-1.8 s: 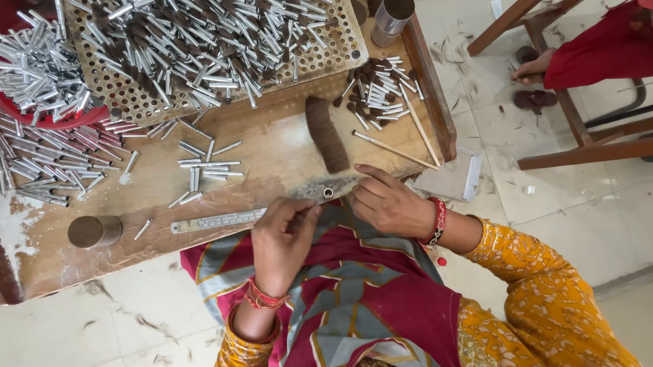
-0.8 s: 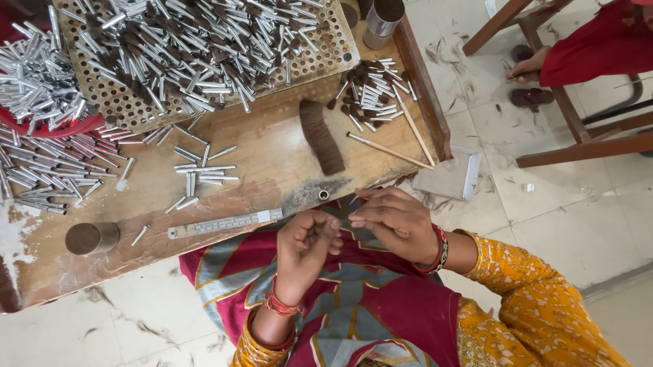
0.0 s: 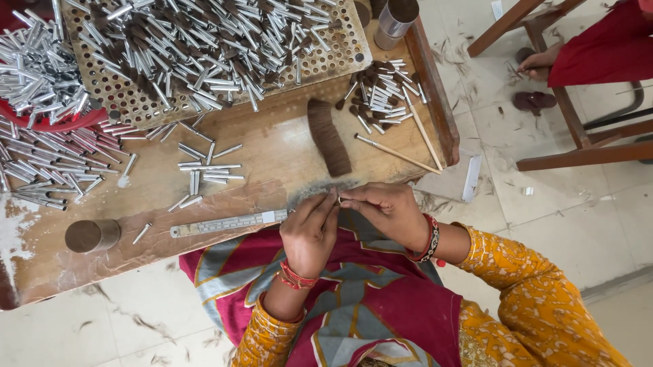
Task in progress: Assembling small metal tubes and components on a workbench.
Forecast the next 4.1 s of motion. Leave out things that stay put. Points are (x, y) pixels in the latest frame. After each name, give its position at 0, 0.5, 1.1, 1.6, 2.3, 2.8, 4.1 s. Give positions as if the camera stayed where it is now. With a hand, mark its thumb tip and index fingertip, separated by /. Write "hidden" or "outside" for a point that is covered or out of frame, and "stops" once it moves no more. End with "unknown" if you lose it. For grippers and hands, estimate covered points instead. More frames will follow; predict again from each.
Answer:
silver metal ferrule tube: (191, 201) (191, 201) (191, 201) hidden hidden (258, 174) (251, 173)
silver metal ferrule tube: (179, 203) (179, 203) (179, 203) hidden hidden (205, 212) (202, 205)
left hand: (334, 206)/(333, 191) (338, 212)/(325, 186) (341, 215)/(325, 185) (192, 210)/(189, 215) (259, 197)/(263, 177) (268, 191)/(257, 181) (338, 203)/(329, 196)
right hand: (350, 204)/(345, 193) (353, 221)/(343, 193) (351, 219)/(345, 192) (343, 204)/(337, 189) (345, 205)/(338, 189) (342, 207)/(337, 191) (348, 205)/(339, 190)

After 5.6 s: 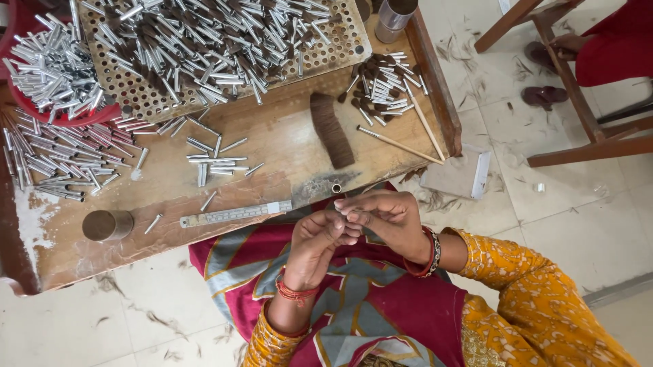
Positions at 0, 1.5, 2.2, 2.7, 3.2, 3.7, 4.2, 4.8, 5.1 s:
silver metal ferrule tube: (254, 169) (254, 169) (337, 228) (341, 229) (335, 224) stops
left hand: (337, 221)/(347, 220) (284, 193)/(283, 190) (328, 222)/(326, 211) (330, 224)/(331, 220) (326, 220)/(324, 216) stops
right hand: (357, 217)/(349, 211) (366, 224)/(354, 219) (359, 228)/(350, 223) (361, 230)/(353, 222) (354, 227)/(345, 218) (359, 234)/(343, 218) (357, 236)/(346, 211) (357, 238)/(347, 218) (348, 247)/(343, 214)

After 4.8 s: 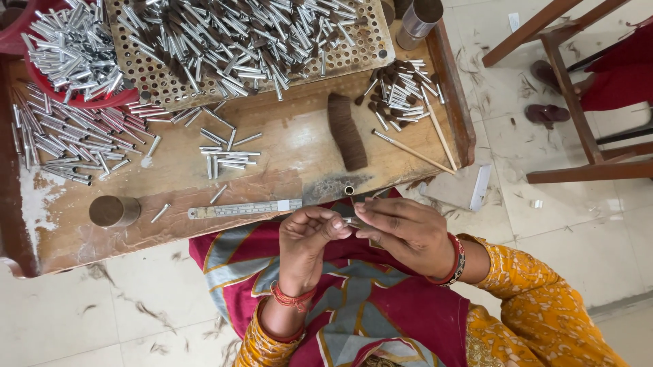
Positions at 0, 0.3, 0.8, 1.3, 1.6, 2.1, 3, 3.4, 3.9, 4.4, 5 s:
silver metal ferrule tube: (348, 220) (344, 219) (334, 208) (313, 188) (321, 191) (320, 189) (346, 205) (349, 207) (346, 211) (315, 214) (308, 205)
thin wooden stick: (413, 152) (413, 152) (413, 152) (400, 180) (381, 205) (393, 197) (420, 142) stops
small tuft of brown bristles: (358, 223) hidden hidden hidden hidden hidden hidden hidden hidden (304, 213) (299, 205)
left hand: (336, 221)/(334, 216) (333, 220)/(331, 216) (337, 217)/(335, 204) (312, 193)/(309, 187) (318, 194)/(315, 188) (324, 196)/(314, 187) (351, 216)/(347, 208) (352, 217)/(349, 207) (343, 238)/(347, 229) (280, 224)/(277, 206) (280, 224)/(277, 206)
right hand: (367, 236)/(359, 215) (356, 245)/(355, 211) (352, 222)/(351, 210) (399, 184)/(390, 171) (378, 212)/(362, 198) (385, 206)/(368, 191) (354, 201)/(355, 198) (356, 201)/(358, 197) (354, 219)/(355, 213) (327, 221)/(317, 211) (323, 217)/(309, 207)

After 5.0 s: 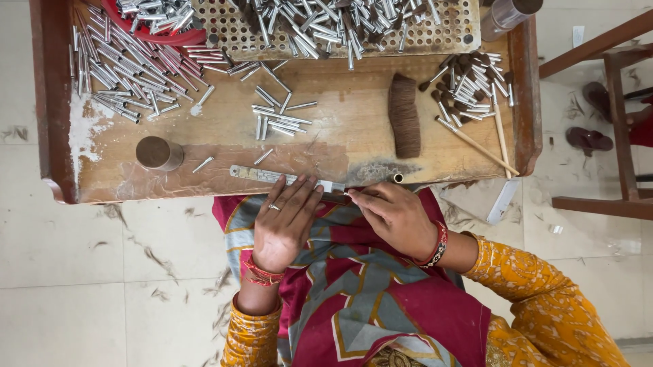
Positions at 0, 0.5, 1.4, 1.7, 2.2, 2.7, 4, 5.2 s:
silver metal ferrule tube: (349, 191) (351, 199) (373, 211) (378, 217) (473, 127) hidden hidden hidden
small tuft of brown bristles: (339, 189) (337, 197) (370, 214) (374, 219) hidden hidden hidden hidden
small tuft of brown bristles: hidden hidden hidden hidden hidden hidden (408, 178) (403, 209)
left hand: (317, 205)/(319, 185) (329, 206)/(321, 186) (376, 221)/(371, 216) (377, 225)/(372, 220) (409, 164)/(404, 130) (399, 153)/(411, 109) (399, 158)/(413, 92) (394, 210)/(395, 209)
right hand: (360, 205)/(349, 193) (363, 206)/(352, 195) (382, 209)/(376, 205) (381, 210)/(385, 209) (477, 133)/(478, 128) (432, 189)/(415, 170) (415, 189)/(418, 185) (416, 222)/(415, 207)

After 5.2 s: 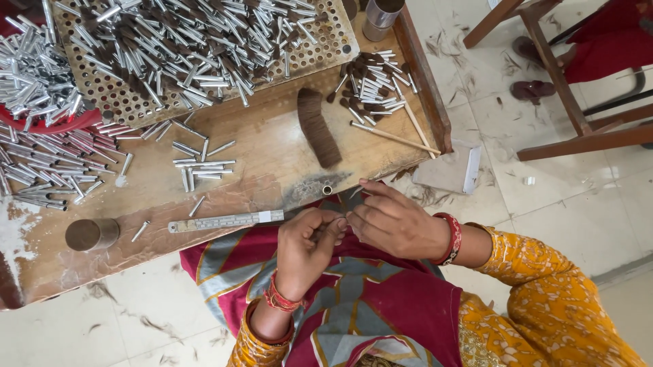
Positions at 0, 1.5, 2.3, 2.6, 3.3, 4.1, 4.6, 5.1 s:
small brass cup mould: (326, 190) (334, 194) (333, 203) (338, 204) (330, 196) stops
silver metal ferrule tube: (197, 206) (197, 206) (197, 206) (197, 206) (211, 201) (210, 188) stops
small tuft of brown bristles: (345, 219) (335, 191) (333, 202) (338, 204) (330, 196) stops
left hand: (339, 221)/(341, 219) (329, 202)/(329, 188) (329, 214)/(310, 181) (327, 214)/(311, 179) (209, 207)/(203, 208) (330, 208)/(315, 197) stops
right hand: (359, 229)/(352, 215) (345, 202)/(339, 188) (349, 223)/(333, 198) (344, 213)/(337, 196) (335, 203)/(329, 188) (339, 204)/(331, 188) stops

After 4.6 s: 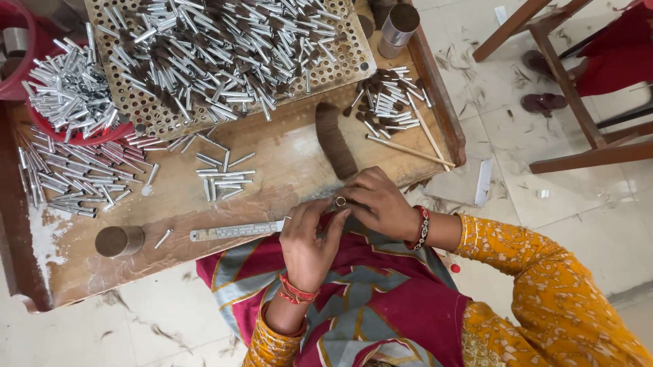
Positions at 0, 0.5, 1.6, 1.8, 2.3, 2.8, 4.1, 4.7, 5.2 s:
silver metal ferrule tube: (232, 194) (232, 194) (232, 194) (232, 194) (232, 194) (232, 194) hidden (342, 237) (344, 240)
small tuft of brown bristles: (341, 201) (341, 202) (335, 201) (339, 198) (343, 223) (350, 220) (349, 226) (349, 233) (348, 235)
left hand: (344, 212)/(328, 200) (345, 211)/(331, 200) (337, 208)/(329, 201) (341, 212)/(326, 199) (337, 226)/(347, 228) (337, 228)/(341, 227) (230, 199)/(223, 196) (331, 229)/(331, 225) (334, 229)/(335, 227)
right hand: (350, 211)/(340, 196) (351, 211)/(340, 195) (339, 204)/(334, 194) (347, 195)/(343, 190) (356, 222)/(348, 216) (369, 214)/(361, 210) (365, 229)/(356, 226) (367, 235)/(356, 229) (358, 238)/(352, 229)

